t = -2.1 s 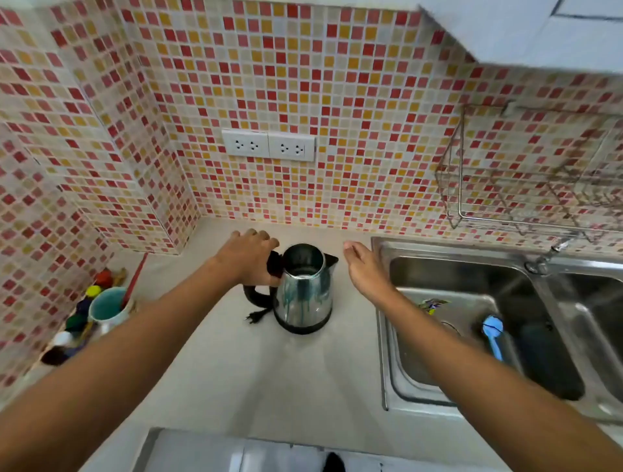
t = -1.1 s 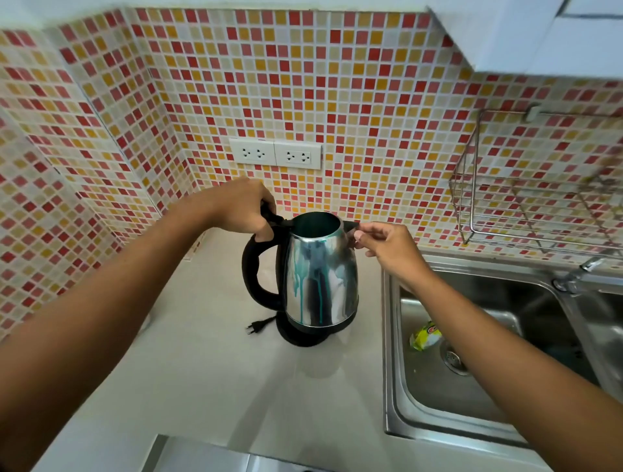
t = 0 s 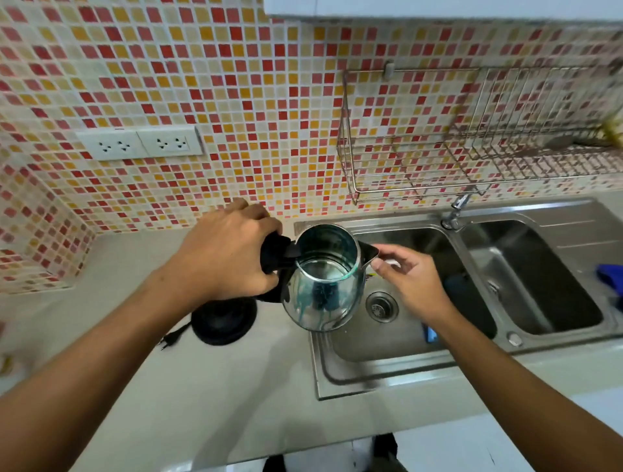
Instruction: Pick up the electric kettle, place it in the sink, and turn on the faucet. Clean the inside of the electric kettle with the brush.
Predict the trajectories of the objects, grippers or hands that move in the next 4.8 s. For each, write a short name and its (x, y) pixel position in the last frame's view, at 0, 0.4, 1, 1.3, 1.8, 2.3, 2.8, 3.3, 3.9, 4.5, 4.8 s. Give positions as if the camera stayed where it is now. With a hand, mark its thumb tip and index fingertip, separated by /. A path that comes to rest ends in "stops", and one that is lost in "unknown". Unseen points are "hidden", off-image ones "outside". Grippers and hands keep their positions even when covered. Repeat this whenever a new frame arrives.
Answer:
stainless steel electric kettle: (322, 279) (410, 278) (434, 274) (430, 274) (426, 274) (427, 272) (426, 272) (426, 268) (429, 267) stops
blue dish brush: (430, 333) (430, 333) (430, 333) (430, 333) (430, 333) (430, 333) (430, 333) (419, 298) (435, 276) (464, 248) (449, 249)
left hand: (285, 274)/(279, 238) (391, 280)/(369, 258) (422, 274)/(398, 258) (420, 277)/(398, 264) (417, 282)/(396, 272) (417, 280)/(398, 271) (417, 281)/(397, 273) (418, 276)/(396, 269) (423, 278)/(401, 267) (426, 288)/(401, 266) (427, 284)/(403, 265)
right hand: (376, 264)/(374, 249) (440, 266)/(437, 252) (467, 227)/(467, 226) (475, 219)/(474, 215) (466, 221)/(462, 221) (459, 225)/(458, 221) (463, 232)/(461, 234) (424, 327)/(415, 318) (459, 282)/(455, 269) (516, 243)/(508, 241) (494, 237)/(487, 235)

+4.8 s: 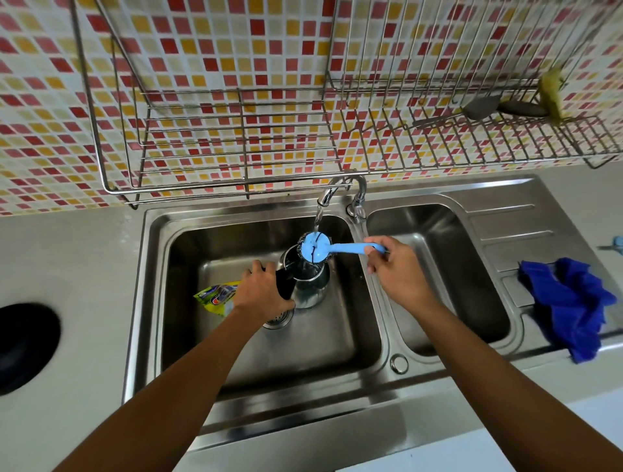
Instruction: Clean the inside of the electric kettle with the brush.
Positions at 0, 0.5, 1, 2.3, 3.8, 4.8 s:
blue dish brush: (339, 248) (321, 262) (313, 266) hidden hidden hidden
left hand: (295, 300)/(271, 273) (305, 305)/(280, 276) (306, 301)/(288, 281) stops
right hand: (369, 247)/(364, 241) (330, 259)/(331, 257) (320, 261)/(315, 258) (311, 270)/(310, 267) (315, 246)/(315, 241) (322, 268)/(323, 264)

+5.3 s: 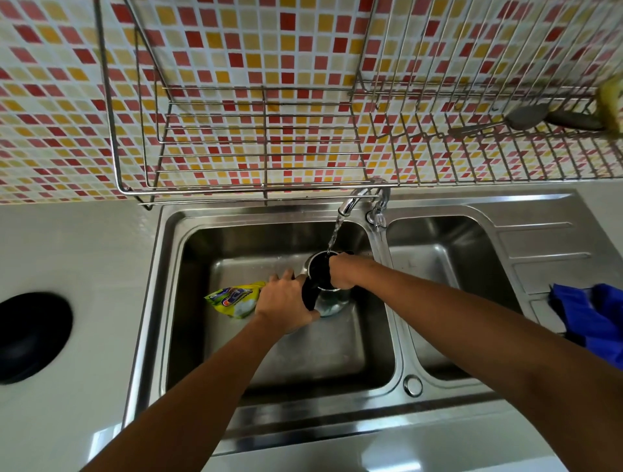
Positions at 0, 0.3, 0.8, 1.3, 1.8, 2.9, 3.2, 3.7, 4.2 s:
blue dish brush: hidden hidden (331, 272) (344, 265) (331, 272) (339, 277) hidden hidden hidden
right hand: (340, 279)/(342, 280) (329, 282)/(329, 276) (342, 279)/(335, 271) (335, 270)/(343, 264) (339, 283)/(340, 281) (338, 253)/(350, 255) (334, 280)/(333, 271) (335, 279)/(336, 282) (336, 279)/(339, 281)

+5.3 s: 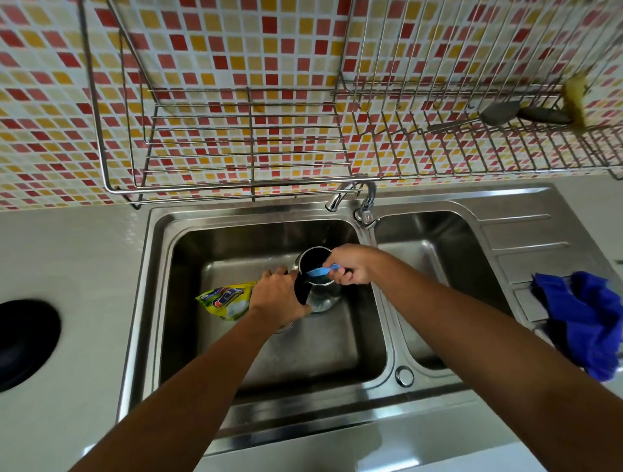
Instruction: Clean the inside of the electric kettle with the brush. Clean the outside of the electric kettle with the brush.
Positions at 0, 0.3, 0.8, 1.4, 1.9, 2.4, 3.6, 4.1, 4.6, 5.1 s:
stainless steel electric kettle: (317, 280) (317, 281) (315, 282) (314, 280) (316, 280) (317, 280) (299, 296) (295, 300) (298, 300) (298, 295)
blue dish brush: (322, 271) (323, 262) (320, 259) (315, 265) hidden hidden (324, 288) (340, 297) (339, 298) (325, 276)
left hand: (312, 304)/(296, 282) (312, 305)/(295, 281) (310, 306)/(298, 278) (308, 305)/(297, 281) (307, 304)/(298, 281) (308, 304)/(297, 280) (286, 320)/(274, 302) (270, 326)/(266, 298) (270, 324)/(266, 295) (278, 315)/(269, 291)
right hand: (328, 270)/(327, 272) (334, 260)/(330, 262) (319, 261)/(322, 252) (321, 270)/(323, 265) (327, 268)/(323, 264) (324, 271)/(322, 267) (342, 318)/(338, 299) (347, 315)/(344, 302) (348, 311)/(345, 298) (334, 299)/(332, 284)

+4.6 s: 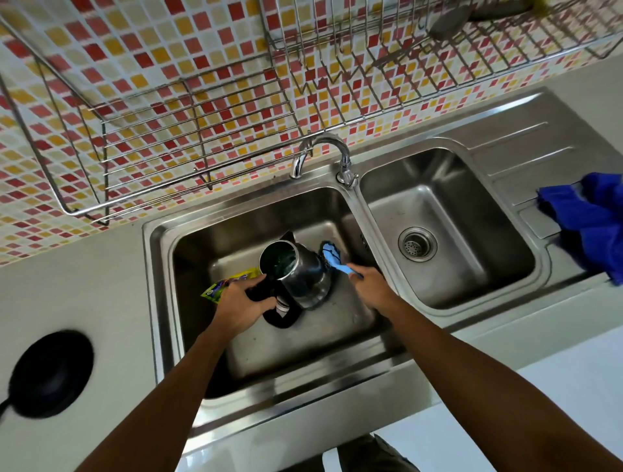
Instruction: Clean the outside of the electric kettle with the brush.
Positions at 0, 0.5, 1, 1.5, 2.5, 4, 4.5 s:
stainless steel electric kettle: (296, 274) (295, 270) (295, 266) (289, 261) (288, 255) stops
blue dish brush: (338, 263) (317, 245) (296, 259) (333, 263) (300, 268) (318, 272) (335, 270)
left hand: (273, 303)/(265, 277) (278, 293)/(267, 273) (273, 276)/(267, 269) (275, 268)/(272, 271) (270, 252)/(264, 267) (274, 256)/(267, 267) (277, 267)/(275, 273)
right hand: (348, 273)/(344, 262) (330, 265)/(326, 251) (319, 287)/(318, 266) (337, 286)/(342, 267) (309, 298)/(311, 275) (331, 294)/(332, 279) (342, 290)/(344, 276)

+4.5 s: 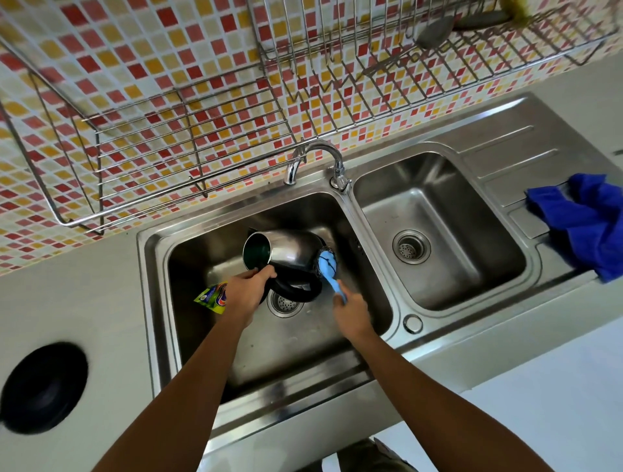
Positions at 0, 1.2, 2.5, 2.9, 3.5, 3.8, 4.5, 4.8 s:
stainless steel electric kettle: (285, 260) (285, 265) (303, 280) (306, 281) (304, 283) (303, 285) (298, 284) (298, 281)
blue dish brush: (331, 274) (310, 252) (340, 250) (311, 266) hidden hidden (315, 260) (304, 279)
left hand: (273, 272)/(271, 278) (276, 285)/(261, 274) (299, 317)/(284, 287) (303, 314)/(284, 293) (301, 310)/(285, 289) (303, 310)/(285, 290) (286, 297)/(282, 303) (281, 294)/(278, 301)
right hand: (338, 294)/(340, 280) (325, 274)/(322, 257) (360, 267)/(355, 253) (328, 268)/(318, 265) (301, 278)/(304, 277) (305, 271)/(307, 266) (339, 279)/(335, 264) (322, 308)/(322, 290)

